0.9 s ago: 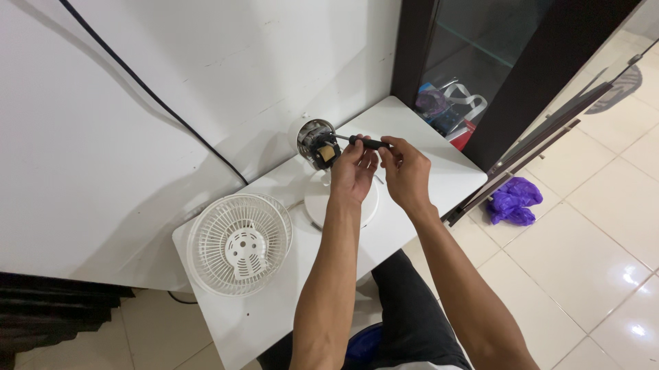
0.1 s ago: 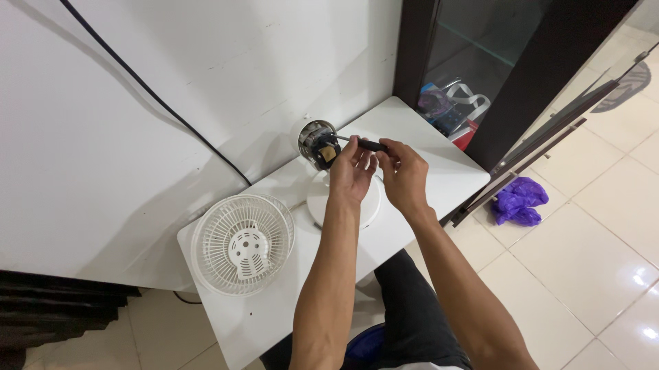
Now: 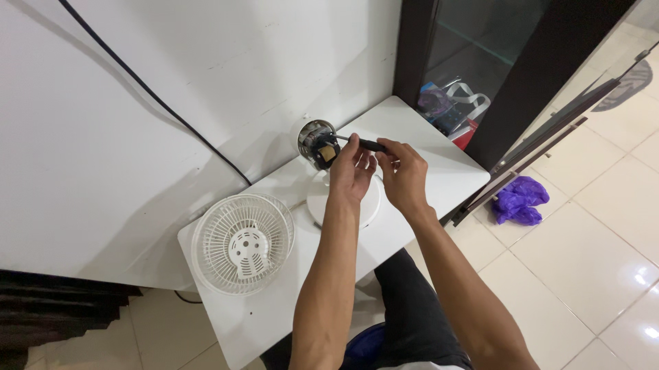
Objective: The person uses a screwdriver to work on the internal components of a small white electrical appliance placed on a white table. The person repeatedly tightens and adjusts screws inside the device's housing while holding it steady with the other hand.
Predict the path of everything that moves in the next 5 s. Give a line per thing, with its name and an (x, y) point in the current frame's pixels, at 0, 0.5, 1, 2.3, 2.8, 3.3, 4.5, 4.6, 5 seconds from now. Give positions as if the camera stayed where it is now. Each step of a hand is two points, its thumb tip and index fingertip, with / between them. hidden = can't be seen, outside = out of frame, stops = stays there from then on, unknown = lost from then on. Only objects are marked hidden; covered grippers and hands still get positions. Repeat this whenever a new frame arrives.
left hand: (354, 137)/(357, 140) (354, 143)/(356, 138) (355, 141)/(356, 141) (355, 138)/(358, 140) (354, 143)/(355, 139) (359, 147)/(354, 137) (357, 152)/(364, 137) (358, 151)/(364, 137) (359, 158)/(368, 135)

